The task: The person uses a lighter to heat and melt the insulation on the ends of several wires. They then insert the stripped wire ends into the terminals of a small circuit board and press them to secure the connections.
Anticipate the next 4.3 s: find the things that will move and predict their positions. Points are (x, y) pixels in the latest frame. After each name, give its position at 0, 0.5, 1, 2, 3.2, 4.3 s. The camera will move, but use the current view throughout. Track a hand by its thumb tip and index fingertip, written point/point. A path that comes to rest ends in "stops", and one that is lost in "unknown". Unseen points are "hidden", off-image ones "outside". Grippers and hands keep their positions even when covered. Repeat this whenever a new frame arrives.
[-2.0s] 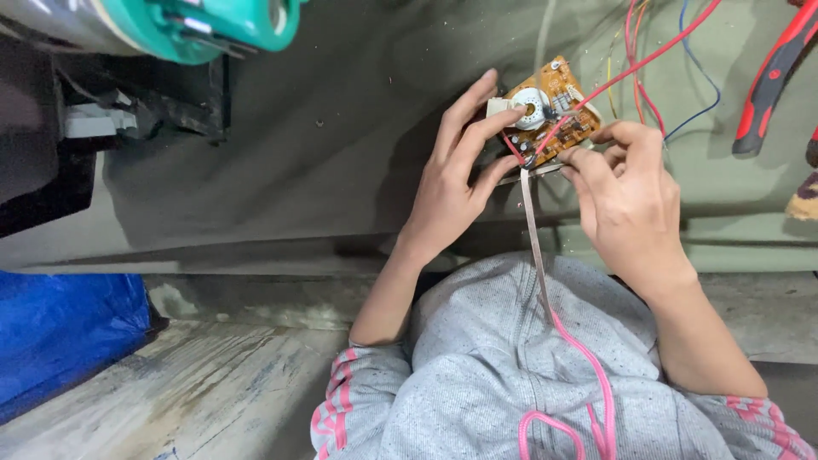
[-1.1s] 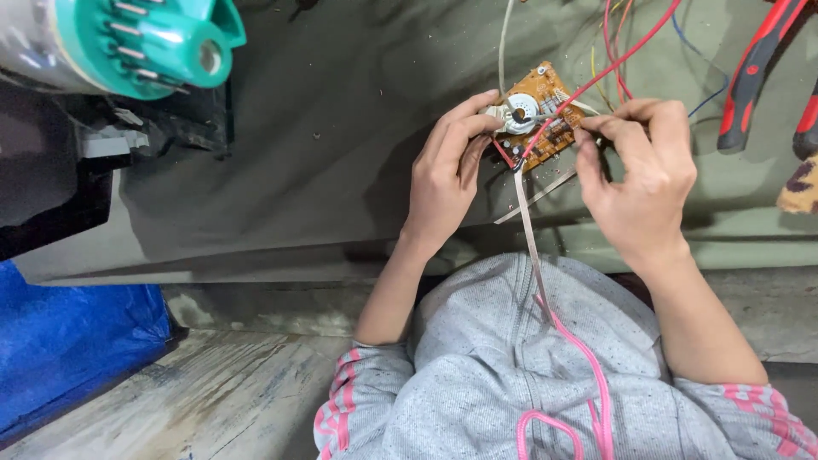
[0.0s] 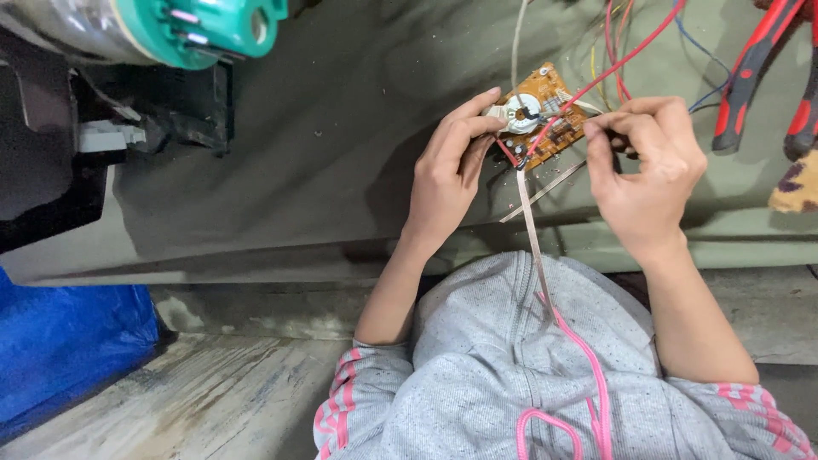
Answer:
right hand: (595, 128)/(604, 130) (593, 125)/(598, 122) (602, 138)/(598, 112) (579, 140)/(590, 134) (574, 149)/(584, 141) (577, 155)/(587, 148)

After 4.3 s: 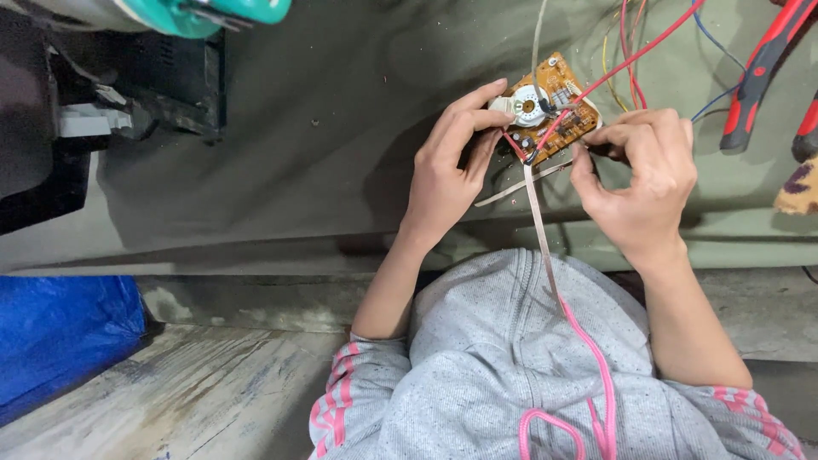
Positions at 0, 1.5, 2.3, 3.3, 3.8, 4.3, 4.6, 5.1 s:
right hand: (583, 148)/(595, 140) (570, 152)/(579, 154) (558, 150)/(575, 160) (562, 158)/(576, 152) (554, 162)/(558, 150) (611, 139)/(618, 115) (600, 138)/(600, 118) (594, 133)/(596, 117)

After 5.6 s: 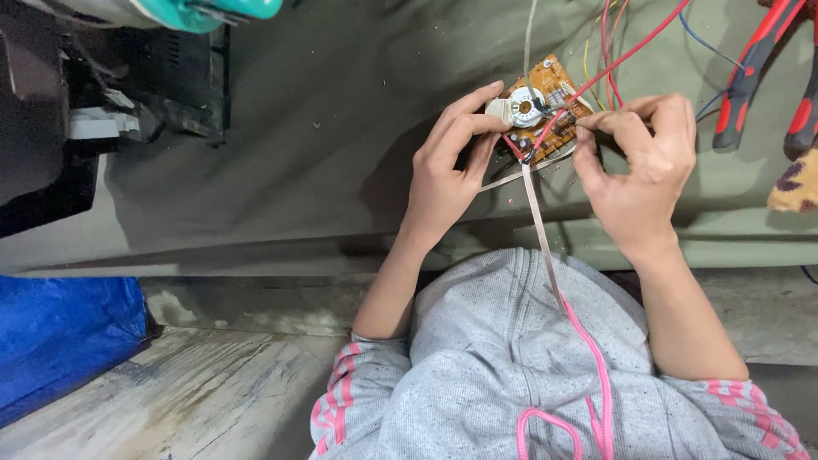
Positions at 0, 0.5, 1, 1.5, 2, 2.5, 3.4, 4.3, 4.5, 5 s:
right hand: (585, 135)/(589, 119) (592, 141)/(590, 118) (599, 133)/(598, 105) (592, 121)/(599, 116) (604, 130)/(597, 109) (600, 136)/(594, 105) (590, 146)/(578, 116) (598, 142)/(588, 107) (598, 155)/(584, 121) (576, 162)/(553, 124)

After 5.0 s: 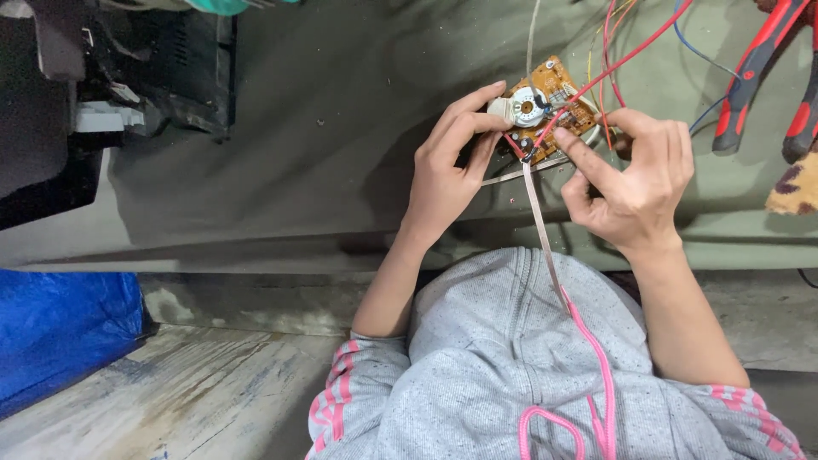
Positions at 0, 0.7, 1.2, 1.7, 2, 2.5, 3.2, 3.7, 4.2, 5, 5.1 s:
right hand: (580, 162)/(558, 124) (584, 165)/(568, 123) (579, 162)/(558, 121) (565, 155)/(563, 127) (565, 155)/(563, 127) (581, 162)/(592, 130) (570, 155)/(561, 126) (565, 154)/(563, 130) (571, 159)/(585, 128) (570, 162)/(559, 126) (566, 160)/(558, 129)

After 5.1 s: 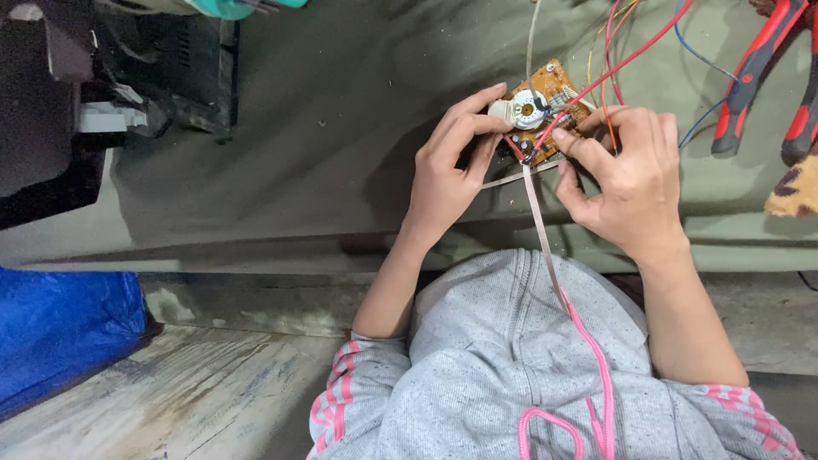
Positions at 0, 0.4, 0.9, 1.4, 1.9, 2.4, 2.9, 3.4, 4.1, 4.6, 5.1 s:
small orange circuit board with attached wires: (546, 111) (546, 111) (544, 110) (544, 110) (545, 109) (544, 113) (544, 109) (546, 101) (556, 98) (552, 100) (546, 94)
left hand: (499, 139)/(504, 129) (498, 142)/(508, 130) (499, 138)/(505, 128) (499, 138)/(505, 128) (500, 136)/(505, 126) (499, 144)/(502, 105) (494, 148)/(497, 137) (513, 130)/(511, 123) (518, 133)/(519, 119) (489, 122)/(499, 113) (518, 123)/(513, 108)
right hand: (566, 161)/(559, 130) (566, 158)/(560, 131) (567, 171)/(555, 140) (560, 170)/(549, 136) (558, 171)/(546, 130) (558, 149)/(554, 128) (550, 152)/(550, 119) (548, 145)/(561, 116) (557, 139)/(573, 113) (570, 133)/(568, 123) (573, 128)/(578, 129)

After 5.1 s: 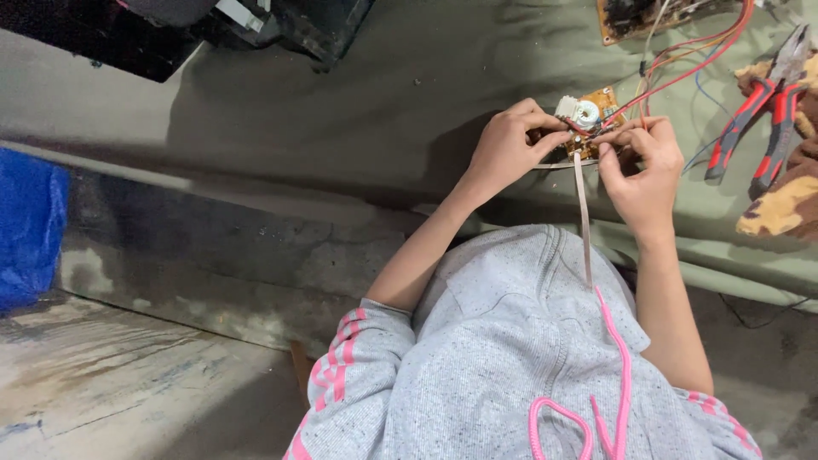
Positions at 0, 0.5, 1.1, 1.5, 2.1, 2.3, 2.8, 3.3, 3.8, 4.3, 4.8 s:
right hand: (604, 151)/(610, 150) (602, 149)/(600, 146) (587, 139)/(589, 129) (576, 140)/(593, 132) (582, 137)/(593, 128) (584, 135)/(594, 128) (581, 133)/(594, 127) (633, 130)/(633, 123) (616, 147)/(620, 133) (604, 159)/(596, 139) (639, 145)/(628, 124)

